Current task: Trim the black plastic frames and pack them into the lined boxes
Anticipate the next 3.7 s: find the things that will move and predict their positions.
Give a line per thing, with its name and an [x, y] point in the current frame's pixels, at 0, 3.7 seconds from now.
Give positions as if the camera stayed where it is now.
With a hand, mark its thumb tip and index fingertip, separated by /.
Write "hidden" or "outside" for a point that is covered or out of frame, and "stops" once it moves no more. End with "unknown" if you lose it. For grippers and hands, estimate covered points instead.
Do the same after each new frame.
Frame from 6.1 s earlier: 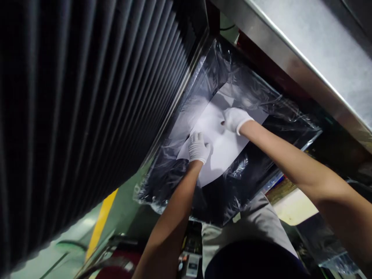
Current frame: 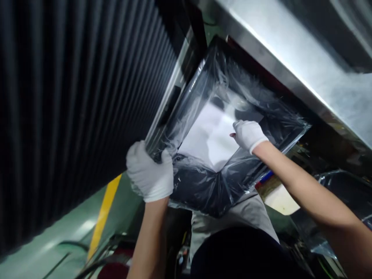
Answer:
left hand: [169, 151]/[152, 142] [316, 157]/[312, 156]
right hand: [232, 136]/[238, 133] [355, 190]/[349, 184]

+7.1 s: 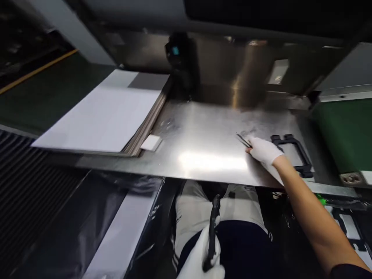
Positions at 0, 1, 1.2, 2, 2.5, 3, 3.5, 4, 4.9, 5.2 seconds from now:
silver utility knife: [246, 143] [232, 239] [234, 235] [228, 241] [226, 248] [224, 250] [245, 221] [232, 217] [233, 257] [233, 258]
black plastic frame: [213, 231] [226, 219] [229, 214] [222, 222] [219, 226] [218, 228] [220, 226] [199, 219] [206, 238] [206, 240]
left hand: [223, 266]/[224, 228] [221, 247]/[220, 234] [221, 252]/[216, 246] [221, 260]/[219, 249] [225, 243]/[225, 227] [222, 237]/[224, 227] [216, 238]/[220, 234] [209, 222]/[206, 216] [224, 241]/[215, 246] [225, 242]/[214, 249]
right hand: [248, 149]/[249, 147] [215, 241]/[222, 251] [211, 249]/[220, 256] [214, 255]/[228, 266] [222, 237]/[224, 251] [220, 236]/[216, 242] [223, 215]/[227, 211] [214, 215]/[214, 215] [227, 241]/[233, 255] [226, 242]/[233, 257]

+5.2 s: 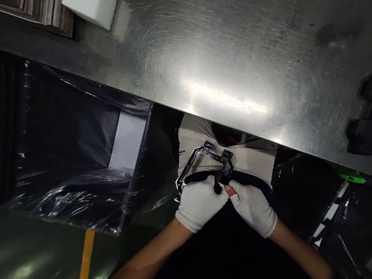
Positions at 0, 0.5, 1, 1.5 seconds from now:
silver utility knife: [226, 188] [229, 186] [303, 161] [244, 127]
black plastic frame: [203, 170] [202, 170] [214, 154] [268, 83]
right hand: [226, 186]/[229, 196] [231, 184]/[232, 195] [307, 170]/[292, 179] [258, 129]/[252, 134]

